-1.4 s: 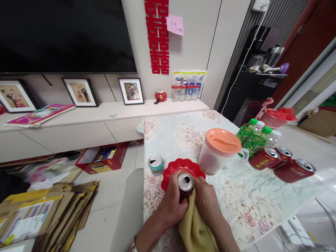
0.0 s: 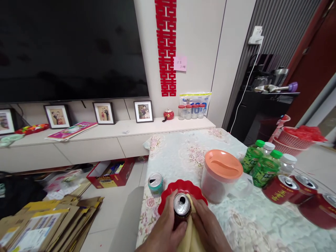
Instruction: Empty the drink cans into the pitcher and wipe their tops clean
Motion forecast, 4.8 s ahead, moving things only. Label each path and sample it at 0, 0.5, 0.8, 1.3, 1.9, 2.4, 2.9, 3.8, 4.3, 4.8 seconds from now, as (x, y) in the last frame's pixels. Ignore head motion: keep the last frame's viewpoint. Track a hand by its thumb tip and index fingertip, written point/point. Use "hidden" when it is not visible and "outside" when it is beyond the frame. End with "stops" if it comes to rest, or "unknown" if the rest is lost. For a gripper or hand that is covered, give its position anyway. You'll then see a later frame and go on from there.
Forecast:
red drink can: (182, 209) (177, 202) (179, 201) (180, 203) (180, 204) (179, 203) (180, 203) (180, 204) (180, 206) (181, 207)
yellow cloth: (191, 235) (192, 246) outside outside outside outside outside outside outside outside
left hand: (181, 224)/(179, 192) (181, 213)/(179, 190) (183, 212)/(179, 188) (183, 212)/(180, 185) (182, 215)/(179, 186) (185, 210)/(180, 187) (181, 214)/(179, 185) (182, 214)/(182, 192) (187, 216)/(180, 193) (184, 220)/(178, 189)
right hand: (193, 213)/(186, 199) (191, 201)/(182, 193) (191, 205)/(183, 193) (193, 205)/(187, 193) (193, 207)/(187, 199) (195, 206)/(189, 206) (193, 200)/(189, 195) (187, 212)/(182, 212) (193, 201)/(190, 204) (195, 209)/(191, 212)

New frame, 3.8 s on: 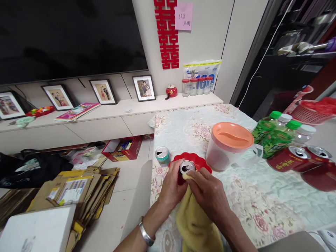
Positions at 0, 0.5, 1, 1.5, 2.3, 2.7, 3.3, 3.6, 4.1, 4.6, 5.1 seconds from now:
yellow cloth: (194, 220) (199, 217) (199, 219) (198, 210) (197, 208) (197, 213) (196, 212) (197, 211) (197, 216) (196, 208) (196, 216)
left hand: (188, 178)/(187, 162) (192, 180)/(186, 162) (190, 183)/(184, 159) (190, 177)/(185, 158) (189, 176)/(184, 156) (186, 177)/(184, 156) (188, 176)/(184, 156) (187, 176)/(184, 156) (186, 178)/(183, 157) stops
right hand: (192, 177)/(188, 177) (198, 169)/(195, 171) (199, 175)/(196, 177) (199, 169)/(192, 161) (200, 171)/(194, 163) (198, 171)/(191, 163) (200, 174)/(192, 166) (200, 169)/(194, 160) (199, 177)/(192, 174) (199, 170)/(194, 160) (198, 176)/(192, 175)

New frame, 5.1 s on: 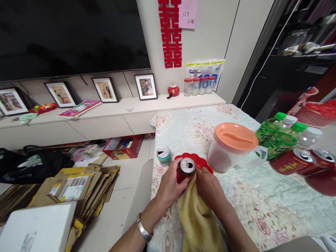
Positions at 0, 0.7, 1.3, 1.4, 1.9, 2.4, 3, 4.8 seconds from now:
red drink can: (186, 169) (187, 169) (186, 169) (186, 169) (187, 170) (186, 170) (186, 170) (231, 191)
right hand: (200, 176)/(194, 175) (201, 169)/(195, 161) (201, 177)/(196, 179) (200, 177)/(195, 177) (200, 170)/(193, 164) (200, 178)/(195, 180) (199, 169)/(194, 164) (214, 202)/(234, 168)

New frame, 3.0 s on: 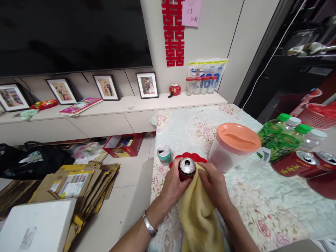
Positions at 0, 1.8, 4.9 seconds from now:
red drink can: (186, 169) (248, 192) (300, 176)
yellow cloth: (198, 211) hidden (196, 203)
right hand: (200, 169)/(195, 164) (215, 203)/(237, 170) (283, 200)/(294, 192)

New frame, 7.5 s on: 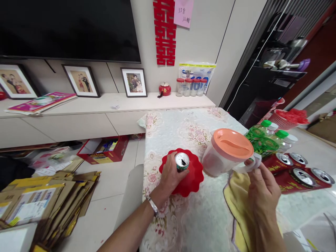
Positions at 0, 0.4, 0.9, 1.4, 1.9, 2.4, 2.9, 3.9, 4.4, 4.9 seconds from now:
clear pitcher with orange lid: (226, 153) (226, 152) (231, 152) (221, 158) (217, 160) (215, 159) (214, 159) (214, 157) (214, 158) hidden
right hand: (255, 166)/(255, 159) (254, 156)/(256, 169) (263, 149)/(272, 163) (241, 145)/(249, 155) (226, 145)/(238, 155) (222, 146)/(234, 154) (218, 146)/(232, 154) (216, 147)/(230, 153) (214, 146)/(229, 150) unknown

